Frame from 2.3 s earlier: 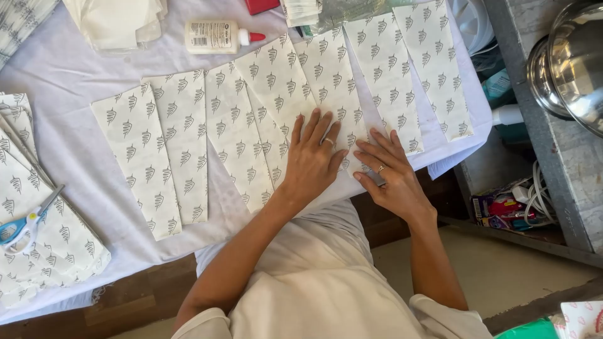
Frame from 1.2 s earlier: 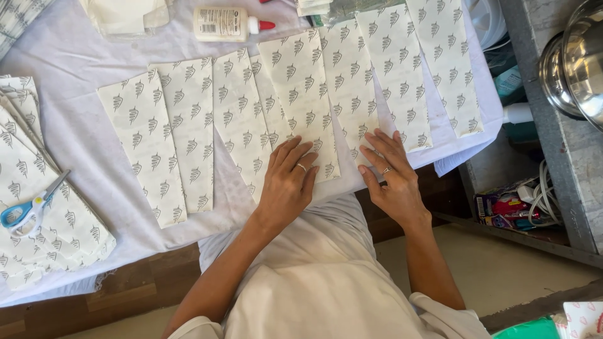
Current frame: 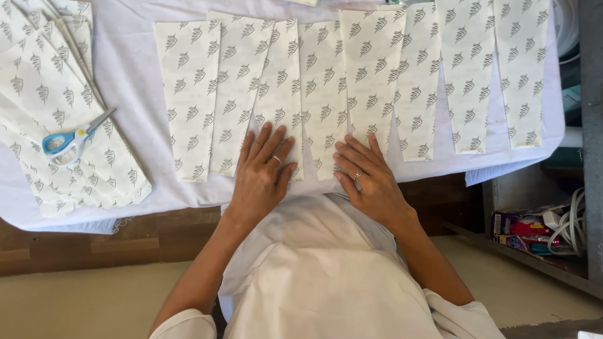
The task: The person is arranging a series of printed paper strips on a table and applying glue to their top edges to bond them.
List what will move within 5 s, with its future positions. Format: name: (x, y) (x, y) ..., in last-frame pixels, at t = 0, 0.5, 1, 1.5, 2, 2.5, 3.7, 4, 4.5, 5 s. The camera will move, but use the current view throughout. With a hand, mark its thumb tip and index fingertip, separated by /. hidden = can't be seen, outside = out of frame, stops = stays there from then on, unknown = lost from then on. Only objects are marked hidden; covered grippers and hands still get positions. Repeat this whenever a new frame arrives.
printed paper strip: (188, 100) (188, 100) (182, 102) (173, 106) (172, 116) stops
printed paper strip: (236, 92) (240, 82) (234, 95) (229, 112) stops
printed paper strip: (280, 99) (272, 109) stops
left hand: (295, 163)/(293, 140) (241, 146)/(242, 131) (196, 152)/(198, 132) (188, 157)/(186, 140) (254, 182)/(237, 155) (294, 179)/(285, 146) (235, 186)/(219, 153) (203, 190)/(184, 162) (23, 193)/outside (5, 203)/outside
right hand: (335, 172)/(333, 156) (320, 179)/(321, 160) (227, 194)/(212, 169) (246, 197)/(239, 181) (272, 194)/(269, 170) (316, 180)/(315, 156) (239, 189)/(235, 170) (233, 192)/(231, 169) (170, 200)/(154, 169) (150, 175)/(141, 157)

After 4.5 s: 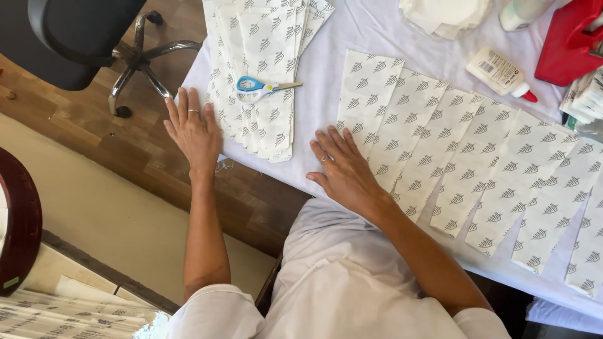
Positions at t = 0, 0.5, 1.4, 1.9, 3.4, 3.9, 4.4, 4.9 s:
blue and white scissors: (267, 89) (267, 89) (397, 26) (436, 50) stops
stack of printed paper strips: (259, 68) (259, 68) (249, 56) (244, 54) (236, 70) stops
left hand: (207, 106)/(193, 90) (195, 107)/(191, 96) (271, 109)/(224, 53) (249, 101)/(209, 45) (303, 177)/(305, 167) (307, 169)/(303, 167) (310, 169)/(303, 164) (288, 152)/(299, 146)
right hand: (307, 174)/(311, 144) (300, 146)/(303, 129) (408, 41)/(410, 39) (449, 62)/(449, 60) (311, 179)/(314, 175) (314, 171)/(317, 171) (313, 173)/(320, 172) (319, 175)/(319, 171)

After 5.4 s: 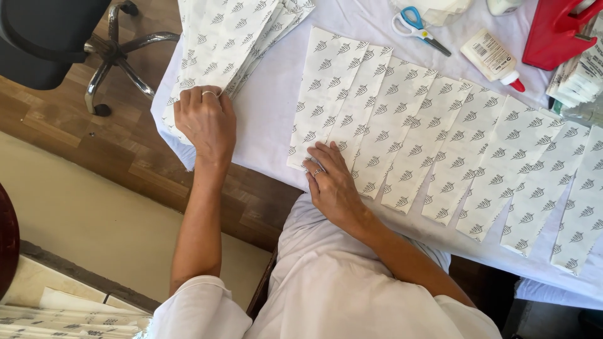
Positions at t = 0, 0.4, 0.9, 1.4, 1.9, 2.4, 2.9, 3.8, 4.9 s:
white glue bottle with red tip: (491, 57) (491, 57) (491, 57) (491, 57) (491, 57) (491, 57) (491, 57) (493, 45) outside
printed paper strip: (226, 45) (302, 72) (287, 90) (290, 90) (290, 91) (289, 91) (292, 90) (287, 110) (287, 110)
left hand: (215, 96)/(217, 97) (303, 134)/(284, 122) (266, 136)/(265, 126) (259, 161)/(259, 151) (260, 157)/(258, 156) (260, 154)/(254, 155) (258, 151)/(258, 146) (258, 135)/(271, 130) outside
right hand: (308, 173)/(305, 163) (309, 173)/(302, 159) (297, 171)/(294, 157) (267, 165)/(270, 156) (267, 167)/(272, 161) (268, 158)/(274, 159) (277, 160)/(277, 153) (491, 57)/(508, 33) outside

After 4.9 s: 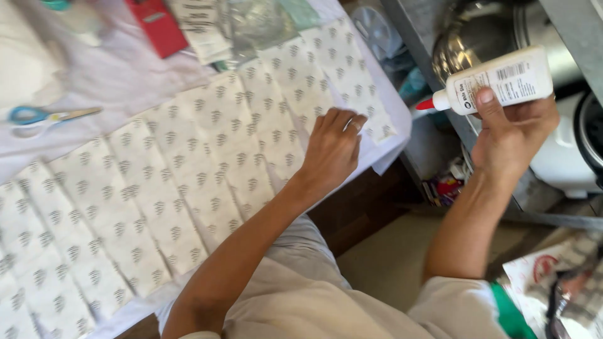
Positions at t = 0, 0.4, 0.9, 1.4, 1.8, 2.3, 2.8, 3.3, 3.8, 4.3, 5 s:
white glue bottle with red tip: (495, 83) (470, 121) (434, 119) (434, 120) (429, 122) (437, 118) (446, 122) (427, 123) (435, 121) stops
left hand: (350, 134)/(364, 121) (389, 129)/(390, 121) (383, 141)/(381, 121) (380, 144)/(380, 120) (380, 144)/(379, 121) (383, 145)/(378, 122) (383, 133)/(379, 120) (373, 130)/(377, 121) (368, 128)/(376, 120) stops
right hand: (481, 87)/(501, 76) (458, 120)/(478, 117) (418, 122)/(435, 116) (421, 122)/(438, 116) (415, 124)/(433, 117) (426, 121)/(443, 114) (437, 124)/(458, 120) (416, 126)/(434, 119) (426, 124)/(441, 118) (430, 120)/(449, 112) (428, 123)/(447, 119)

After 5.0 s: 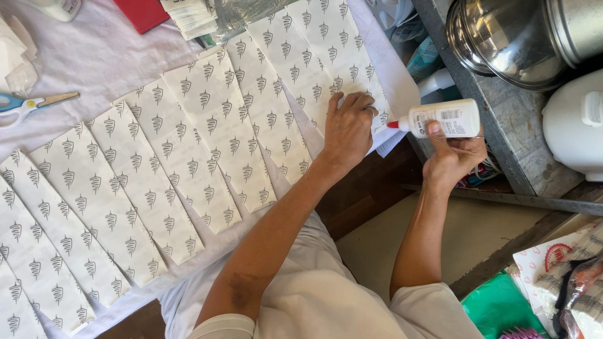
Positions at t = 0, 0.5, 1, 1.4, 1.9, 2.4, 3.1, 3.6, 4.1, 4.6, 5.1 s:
white glue bottle with red tip: (440, 120) (442, 116) (460, 116) (420, 131) (381, 142) (379, 143) (390, 139) (391, 138) (374, 154) (331, 169) (337, 167)
left hand: (364, 122)/(373, 112) (364, 120)/(373, 113) (356, 114)/(372, 110) (337, 142)/(338, 135) (341, 158)/(338, 136) (343, 157)/(339, 136) (331, 143)/(339, 136) (330, 142)/(338, 136) (298, 169)/(298, 165) (304, 191)/(300, 165) (304, 186)/(299, 165)
right hand: (430, 119)/(452, 115) (431, 116)/(453, 109) (451, 118)/(461, 122) (411, 135)/(430, 127) (372, 150)/(390, 139) (370, 152)/(387, 141) (381, 144)/(396, 132) (379, 142)/(397, 131) (365, 158)/(384, 143) (330, 179)/(342, 164) (331, 179)/(346, 162)

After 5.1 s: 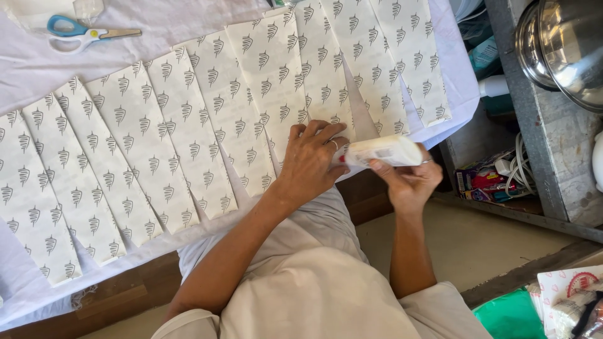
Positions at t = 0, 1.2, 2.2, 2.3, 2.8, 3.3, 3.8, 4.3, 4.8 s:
white glue bottle with red tip: (382, 153) (419, 145) (363, 163) (350, 169) (345, 173) (363, 166) (370, 165) (390, 158) (318, 172)
left hand: (344, 166)/(344, 143) (333, 149)/(345, 146) (312, 190)/(309, 156) (311, 192)/(310, 155) (313, 192)/(310, 155) (309, 177)/(308, 154) (298, 167)/(308, 157) (288, 166)/(292, 156) (262, 198)/(261, 185)
right hand: (373, 163)/(392, 149) (411, 147)/(433, 132) (357, 175)/(373, 158) (342, 181)/(358, 164) (337, 184)/(353, 167) (357, 177)/(374, 161) (366, 174)/(381, 158) (385, 165)/(401, 147) (313, 184)/(326, 164)

